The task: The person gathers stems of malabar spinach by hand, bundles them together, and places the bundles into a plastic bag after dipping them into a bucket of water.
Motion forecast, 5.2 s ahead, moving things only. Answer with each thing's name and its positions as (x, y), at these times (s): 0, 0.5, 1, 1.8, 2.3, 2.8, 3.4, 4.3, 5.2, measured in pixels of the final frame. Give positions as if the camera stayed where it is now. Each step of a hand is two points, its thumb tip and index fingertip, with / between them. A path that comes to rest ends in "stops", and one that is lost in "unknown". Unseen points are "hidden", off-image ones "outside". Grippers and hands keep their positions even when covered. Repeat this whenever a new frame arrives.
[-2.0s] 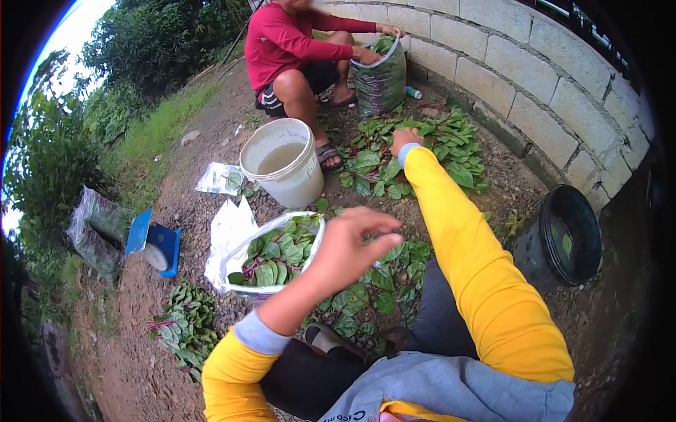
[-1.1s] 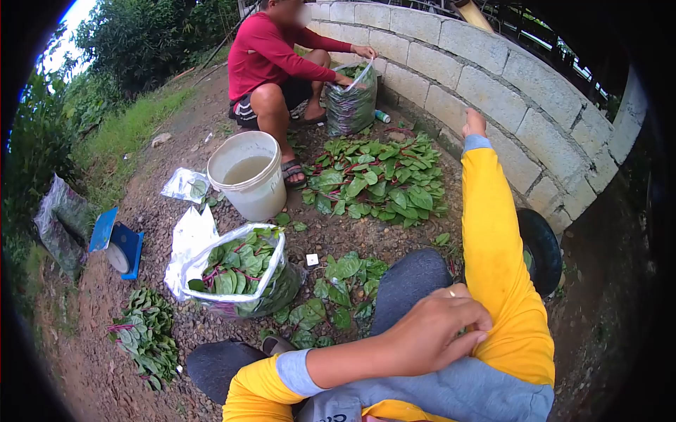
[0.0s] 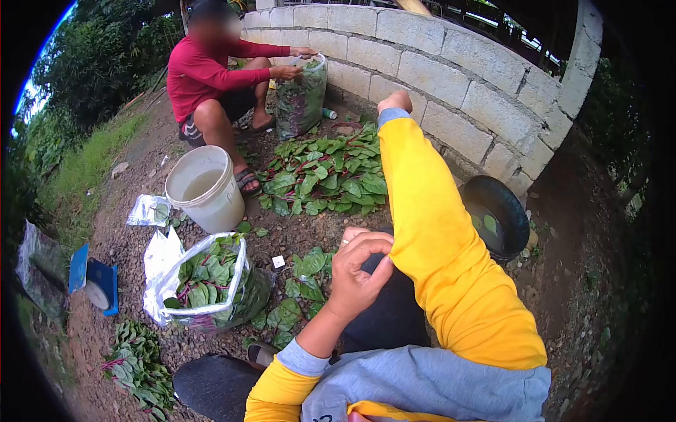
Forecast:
left hand: (390, 256)/(389, 250) (422, 318)/(420, 312) (294, 233)/(298, 207) (264, 220)/(279, 203) (330, 231)/(327, 228) (356, 232)/(353, 218) (332, 246)/(327, 242) (383, 261)/(381, 255) (334, 227)/(329, 215)
right hand: (389, 88)/(391, 91) (370, 80)/(379, 71) (358, 164)/(370, 154) (331, 180)/(332, 171) (399, 135)/(387, 142) (315, 168)/(312, 162) (287, 213)/(289, 208) (363, 117)/(365, 118) (369, 170)/(365, 145)

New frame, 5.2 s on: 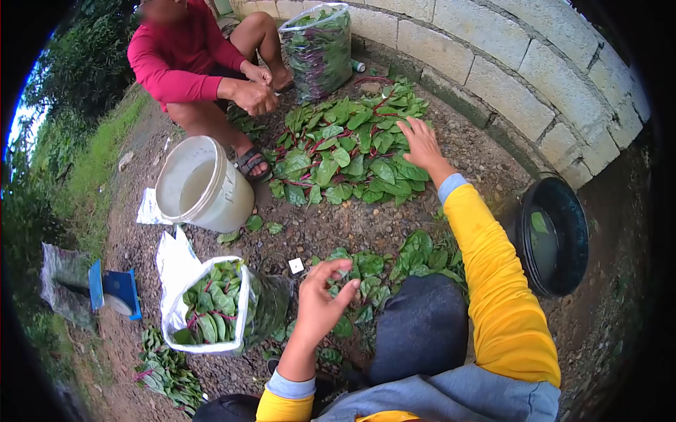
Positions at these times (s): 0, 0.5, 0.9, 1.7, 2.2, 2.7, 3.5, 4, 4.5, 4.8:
loose heap of malabar spinach: hidden (357, 147) (357, 147) (351, 145) (346, 136) (353, 164) (341, 247) stops
bundle of red-stemmed spinach: hidden hidden hidden hidden hidden hidden hidden (338, 266) (319, 275) (320, 288)
left hand: (355, 284)/(348, 266) (332, 252)/(328, 241) (340, 241)/(337, 232) (336, 151)/(335, 156) (330, 152)/(333, 153) (313, 201)/(323, 195) (301, 299)/(286, 293) (319, 288)/(313, 277) (293, 279)/(297, 273) (298, 284)/(304, 283)
right hand: (407, 156)/(400, 122) (383, 140)/(366, 114) (376, 138)/(355, 108) (374, 138)/(357, 110) (367, 131)/(351, 114) (358, 166)/(344, 156) (358, 227)/(360, 221) (364, 242)/(366, 240) (343, 289)/(340, 287) (342, 286)/(341, 281)

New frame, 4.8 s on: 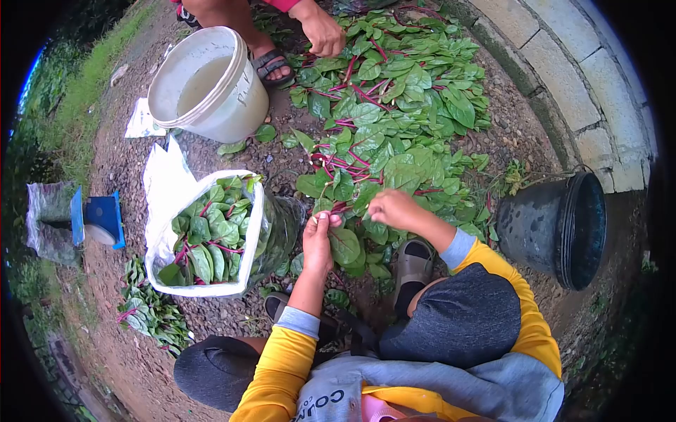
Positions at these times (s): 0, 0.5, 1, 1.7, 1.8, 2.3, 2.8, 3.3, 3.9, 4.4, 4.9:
bundle of red-stemmed spinach: (349, 222) (351, 226) (358, 230) (352, 229) (353, 228) (355, 233) (356, 233) (354, 230) (357, 238) (356, 237) (360, 243)
leafy spinach sprig: hidden hidden hidden hidden (389, 196) (464, 95) (465, 120) hidden hidden hidden hidden
left hand: (323, 213)/(329, 212) (328, 213)/(332, 209) (340, 210)/(342, 201) (329, 214)/(334, 213) (330, 214)/(334, 213) (332, 213)/(337, 211) (333, 211)/(340, 210) (332, 210)/(332, 201) (335, 215)/(335, 205) (331, 219)/(335, 220) (336, 219)/(336, 224)
right hand: (375, 222)/(374, 216) (388, 183)/(389, 177) (354, 203)/(351, 201) (375, 189)/(375, 188) (381, 181)/(381, 181) (495, 124)/(499, 119) (502, 127)/(504, 123) (393, 169)/(396, 169) (336, 218)/(334, 213) (379, 192)/(374, 185) (391, 189)/(383, 185)

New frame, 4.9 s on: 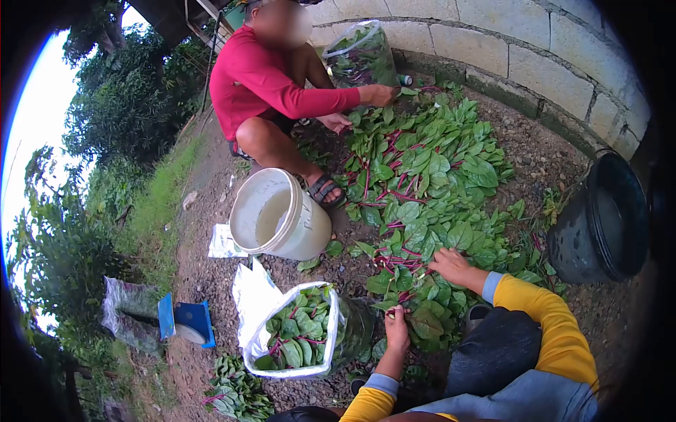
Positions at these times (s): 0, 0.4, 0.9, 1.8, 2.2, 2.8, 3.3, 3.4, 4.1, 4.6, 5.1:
bundle of red-stemmed spinach: (423, 320) (423, 317) (419, 319) (417, 325) (417, 325) (413, 317) (417, 316) (417, 315) (412, 316) stops
left hand: (399, 305)/(400, 309) (398, 305)/(400, 309) (390, 304)/(397, 302) (385, 307)/(395, 307) (385, 307)/(392, 308) (396, 306)/(391, 304) (397, 306)/(396, 305) (398, 305)/(399, 305) (394, 303)/(397, 304) (387, 302)/(388, 300) (383, 302)/(387, 297)
right hand: (440, 269)/(434, 267) (430, 274)/(430, 268) (405, 303)/(409, 297) (398, 312)/(394, 307) (399, 314)/(395, 309) (425, 241)/(423, 237) (413, 252)/(415, 251) (414, 252)/(416, 250) (424, 222)/(425, 219) (403, 299)/(402, 295) (403, 307)/(402, 303)

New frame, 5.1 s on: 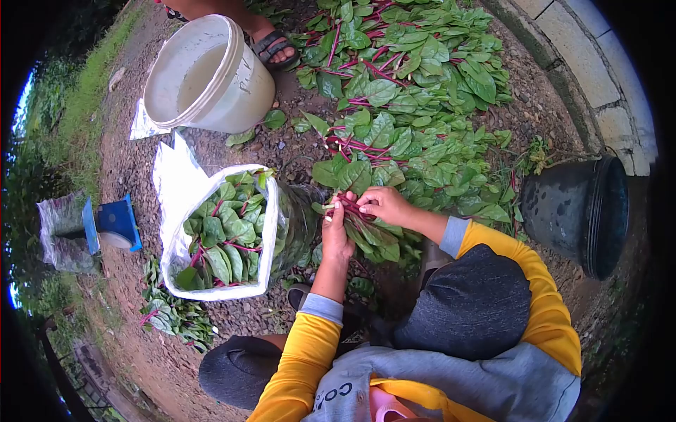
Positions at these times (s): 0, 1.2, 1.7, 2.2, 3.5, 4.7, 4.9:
right hand: (361, 210)/(360, 205) (416, 137)/(415, 133) (365, 214)/(364, 208) (370, 158)/(373, 154) (360, 206)/(361, 198) (394, 139)/(393, 132) (395, 134)/(397, 128)

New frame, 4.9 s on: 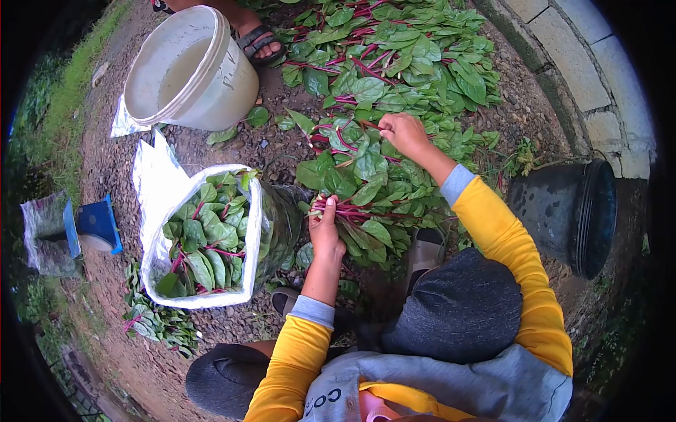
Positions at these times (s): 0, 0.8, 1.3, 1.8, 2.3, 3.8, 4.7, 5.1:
bundle of red-stemmed spinach: (357, 225) (361, 229) (362, 230) (363, 229) (364, 229) (362, 226) (363, 213) (398, 191)
single red spinach stem: hidden hidden (374, 146) (410, 106) (370, 196) hidden hidden hidden
left hand: (330, 199)/(326, 195) (333, 201)/(329, 200) (337, 204)/(331, 204) (338, 204)/(332, 205) (336, 203)/(330, 203) (331, 201)/(328, 203) (324, 194)/(338, 189) (362, 184)/(359, 166)
right hand: (383, 133)/(386, 127) (346, 214)/(353, 207) (357, 144)/(361, 142) (391, 90)/(392, 83) (356, 191)/(354, 185) (388, 131)/(391, 124) (361, 233)/(357, 189) (402, 182)/(398, 151)

